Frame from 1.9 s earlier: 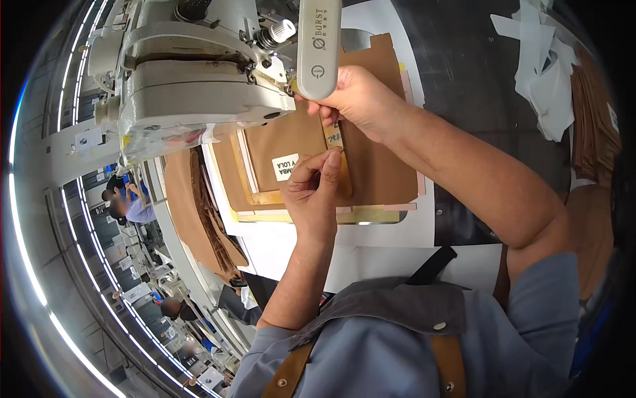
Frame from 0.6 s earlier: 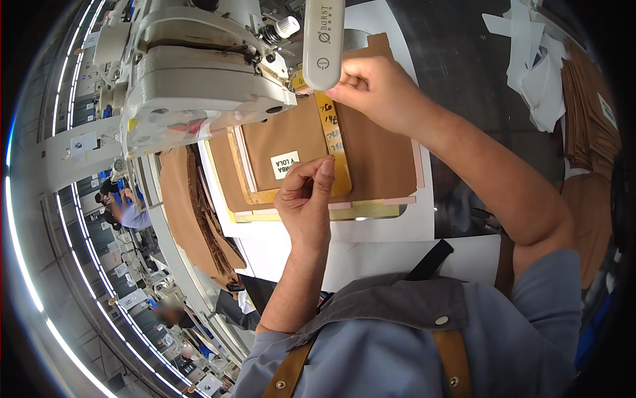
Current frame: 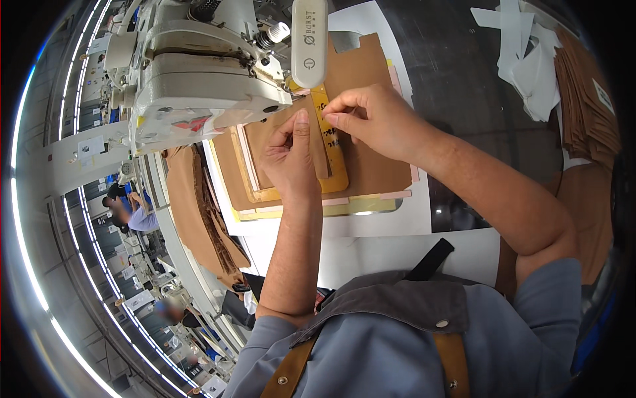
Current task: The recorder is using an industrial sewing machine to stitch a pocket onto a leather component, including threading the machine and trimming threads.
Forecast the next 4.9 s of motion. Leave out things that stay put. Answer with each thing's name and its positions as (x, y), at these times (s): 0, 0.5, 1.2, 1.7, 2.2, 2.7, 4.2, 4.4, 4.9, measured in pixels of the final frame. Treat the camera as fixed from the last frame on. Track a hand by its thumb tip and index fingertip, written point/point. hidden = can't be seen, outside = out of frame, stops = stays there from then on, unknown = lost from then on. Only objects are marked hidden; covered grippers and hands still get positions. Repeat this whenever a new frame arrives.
thin brown sewing thread: (315, 110) (295, 108) (294, 116) (293, 116) (291, 119) (291, 116) (303, 119) stops
left hand: (301, 116)/(302, 114) (299, 112)/(297, 106) (297, 124)/(295, 122) (281, 116)/(289, 110) (284, 114)/(294, 110) (284, 126)/(293, 125) (298, 124)/(300, 122) (291, 124)/(294, 121) (291, 124)/(293, 122)
right hand: (328, 119)/(330, 121) (295, 107)/(298, 123) (286, 106)/(285, 113) (289, 121)/(292, 136) (292, 126)/(293, 136) (290, 113)/(294, 125) (295, 102)/(295, 112) (304, 100)/(304, 101) (301, 99)/(294, 92)

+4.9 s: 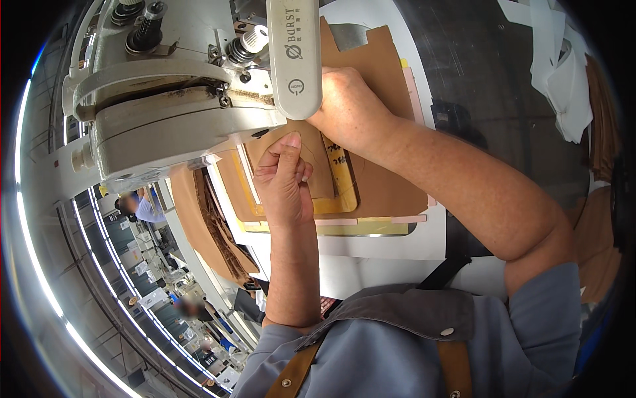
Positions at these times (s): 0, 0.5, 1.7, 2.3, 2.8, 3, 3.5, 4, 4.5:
thin brown sewing thread: (299, 130) (313, 138) (324, 124) (336, 105) (320, 129) (331, 159) (454, 265) (414, 271) (341, 216)
left hand: (291, 137)/(294, 133) (302, 155)/(302, 144) (299, 114)/(302, 110) (297, 120)/(298, 122) (402, 284)/(409, 283) (419, 304)/(428, 300) (449, 293)/(467, 281) (394, 276)/(392, 274) (337, 226)/(332, 220)
right hand: (300, 108)/(292, 99) (333, 131)/(333, 129) (359, 155)/(369, 148) (373, 119)/(377, 116) (349, 160)/(339, 148) (355, 195)/(350, 197) (456, 288)/(452, 278) (436, 278)/(440, 273) (428, 243)/(433, 239)

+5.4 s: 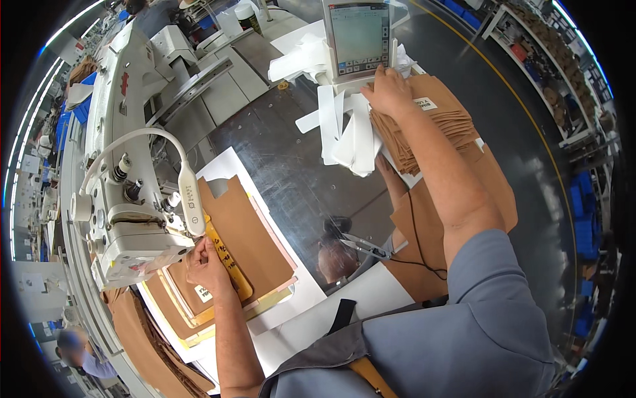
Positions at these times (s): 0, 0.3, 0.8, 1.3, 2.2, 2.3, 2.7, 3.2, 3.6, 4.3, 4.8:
right hand: (364, 89)/(383, 66) (363, 95)/(384, 70) (362, 88)/(366, 69) (248, 226)/(240, 218) (234, 229)/(226, 222) (233, 229)/(225, 222) (234, 230)/(226, 222) (226, 229)/(218, 224) (208, 233)/(203, 229) stops

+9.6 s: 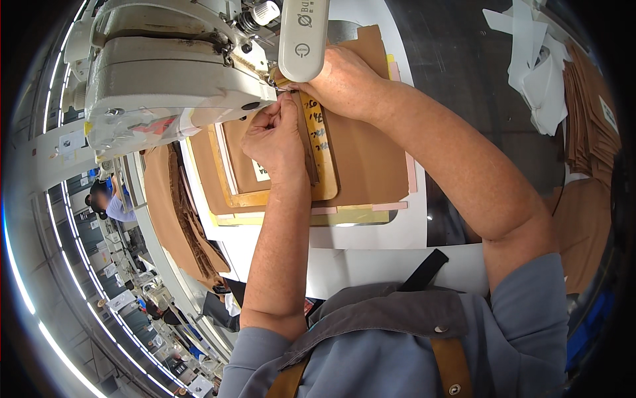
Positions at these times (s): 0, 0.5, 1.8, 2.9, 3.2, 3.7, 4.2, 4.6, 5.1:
thread snips: hidden hidden hidden (504, 212) (490, 199) (400, 160) (396, 155) (413, 144) (412, 152)
thin brown sewing thread: (285, 92) (285, 92) (288, 96) (349, 140) (388, 163) (372, 157) (374, 148) (385, 147) (374, 159)
left hand: (286, 94)/(286, 102) (287, 95)/(286, 102) (290, 101)/(287, 100) (344, 153)/(348, 144) (379, 172)/(383, 160) (364, 169)/(372, 152) (363, 161)/(368, 153) (372, 162)/(372, 154) (372, 169)/(373, 162)
right hand: (302, 82)/(288, 77) (302, 87)/(293, 85) (308, 84)/(298, 80) (502, 231)/(513, 204) (498, 212)/(502, 199) (407, 167)/(393, 159) (389, 163)/(385, 150) (395, 156)/(388, 149) (370, 155)/(379, 145)

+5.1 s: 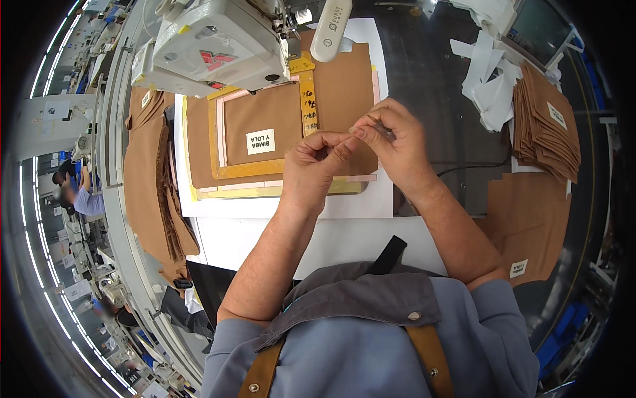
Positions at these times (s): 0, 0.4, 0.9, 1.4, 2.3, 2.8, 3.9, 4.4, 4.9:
thread snips: (384, 130) (370, 116) (374, 116) (376, 116) (375, 116) (375, 116) (446, 118) stops
thin brown sewing thread: (355, 134) (285, 92) (296, 85) stops
left hand: (352, 141)/(353, 139) (287, 95)/(281, 95) (294, 89)/(291, 89) (295, 91)/(293, 90) (295, 90)/(293, 89) stops
right hand: (353, 129)/(359, 124) (363, 119)/(369, 109) (367, 120)/(371, 111) (368, 118)/(373, 111) (368, 119)/(372, 112) (366, 120)/(372, 113) (439, 122)/(446, 106) (334, 86)/(332, 74) (302, 83)/(305, 73)

